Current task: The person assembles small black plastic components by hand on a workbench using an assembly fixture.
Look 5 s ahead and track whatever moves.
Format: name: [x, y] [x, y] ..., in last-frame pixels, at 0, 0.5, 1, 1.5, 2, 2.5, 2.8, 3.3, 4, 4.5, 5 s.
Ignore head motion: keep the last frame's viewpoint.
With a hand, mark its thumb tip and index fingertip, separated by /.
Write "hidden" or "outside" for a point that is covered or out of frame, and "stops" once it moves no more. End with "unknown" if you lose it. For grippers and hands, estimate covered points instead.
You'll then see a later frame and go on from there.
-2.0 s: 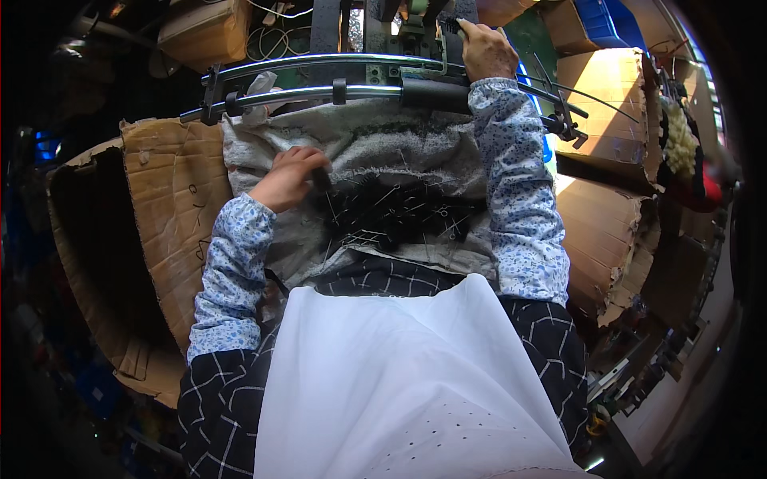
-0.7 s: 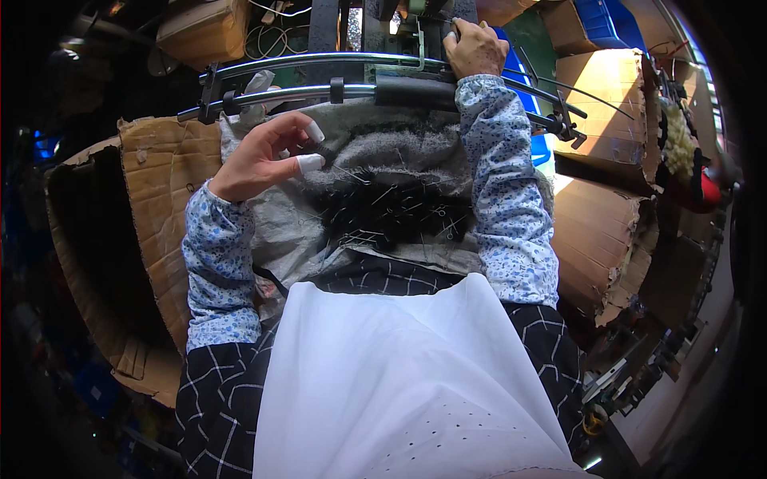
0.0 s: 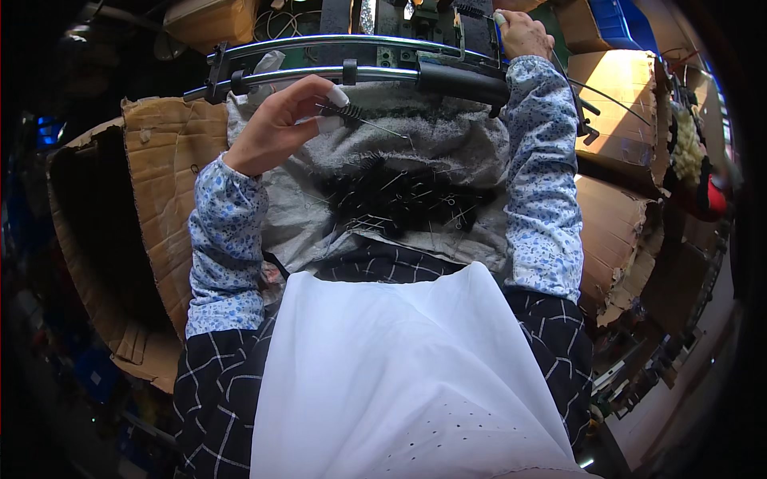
sliding fixture carriage with black sleeve: [457, 81] [452, 79] [452, 79] [452, 79] [400, 73] [453, 82] [451, 81] [451, 81] [451, 81] [433, 78] [431, 78]
small black wire-stem brush: [352, 115] [392, 102] [466, 13] [465, 10] [435, 8] [469, 10] [538, 12] hidden hidden hidden hidden
small black wire-stem brush: hidden hidden hidden [370, 158] [351, 116] [360, 106] [378, 111] [440, 36] [463, 10] [460, 14] [456, 8]
small black wire-stem brush: hidden hidden hidden hidden hidden hidden hidden hidden [338, 165] [321, 142] [328, 116]
left hand: [325, 130]/[339, 96] [381, 115]/[395, 90] [372, 179]/[374, 153] [369, 171]/[378, 139] [353, 138]/[358, 107] [336, 118]/[352, 87] [353, 124]/[370, 91] [348, 122]/[341, 92] [338, 177]/[343, 141] [313, 156]/[323, 130] [301, 131]/[314, 103]
right hand: [496, 16]/[499, 8] [425, 89]/[417, 74] [480, 18]/[477, 7] [478, 21]/[486, 7] [442, 18]/[449, 9] [495, 18]/[501, 10] [552, 25]/[552, 15] [449, 49]/[447, 30] [474, 15]/[471, 6] [465, 25]/[474, 10] [466, 24]/[473, 11]

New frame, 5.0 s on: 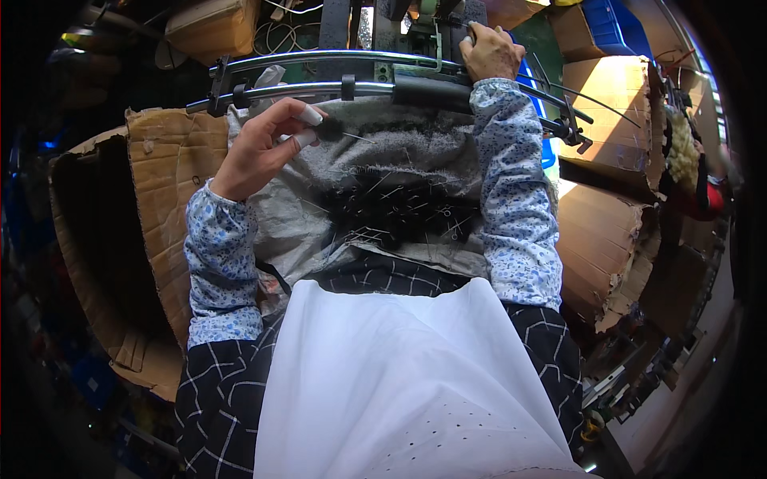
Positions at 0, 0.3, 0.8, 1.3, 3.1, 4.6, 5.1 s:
sliding fixture carriage with black sleeve: [430, 92] [451, 94] [451, 94] [451, 94] [451, 94] [443, 94] [417, 89]
small black wire-stem brush: [330, 129] [369, 132] [402, 122] [464, 23] [467, 26] hidden hidden
small black wire-stem brush: hidden hidden hidden hidden [374, 123] [452, 21] [446, 26]
small black wire-stem brush: hidden hidden hidden hidden hidden [365, 192] [351, 154]
left hand: [302, 143]/[316, 116] [330, 143]/[346, 116] [376, 135]/[383, 113] [373, 187]/[377, 168] [347, 129]/[361, 107] [367, 201]/[375, 183] [350, 172]/[355, 147]
right hand: [465, 37]/[471, 25] [500, 29]/[501, 23] [410, 125]/[402, 105] [481, 34]/[472, 17] [497, 27]/[488, 19] [460, 28]/[459, 15] [452, 35]/[457, 26]

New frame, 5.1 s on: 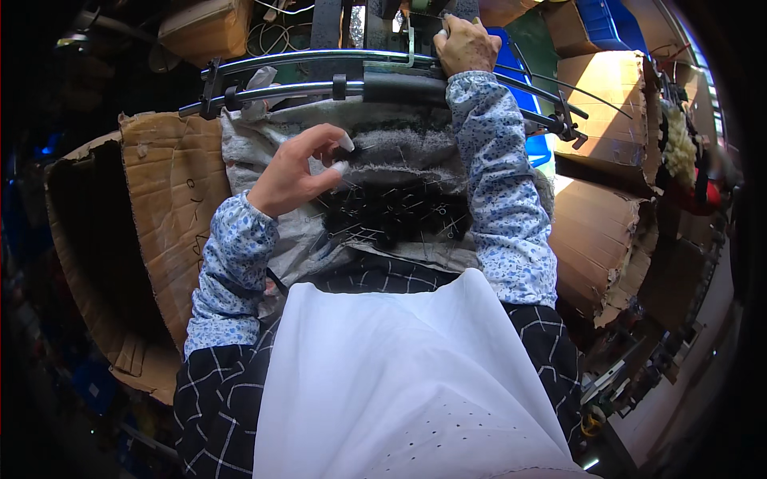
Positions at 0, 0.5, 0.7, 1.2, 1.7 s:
sliding fixture carriage with black sleeve: [404, 87] [435, 92] stops
small black wire-stem brush: [434, 23] [452, 21] [461, 22] hidden hidden
small black wire-stem brush: [340, 154] [343, 130] [358, 128] [389, 114] [447, 21]
left hand: [340, 173]/[344, 147] [330, 146]/[332, 122] [341, 140]/[348, 113] [361, 132]/[371, 100] [366, 215]/[381, 196]
right hand: [439, 32]/[445, 22] [467, 34]/[474, 22] [479, 26]/[479, 25] [393, 130]/[383, 109] [462, 27]/[460, 16]

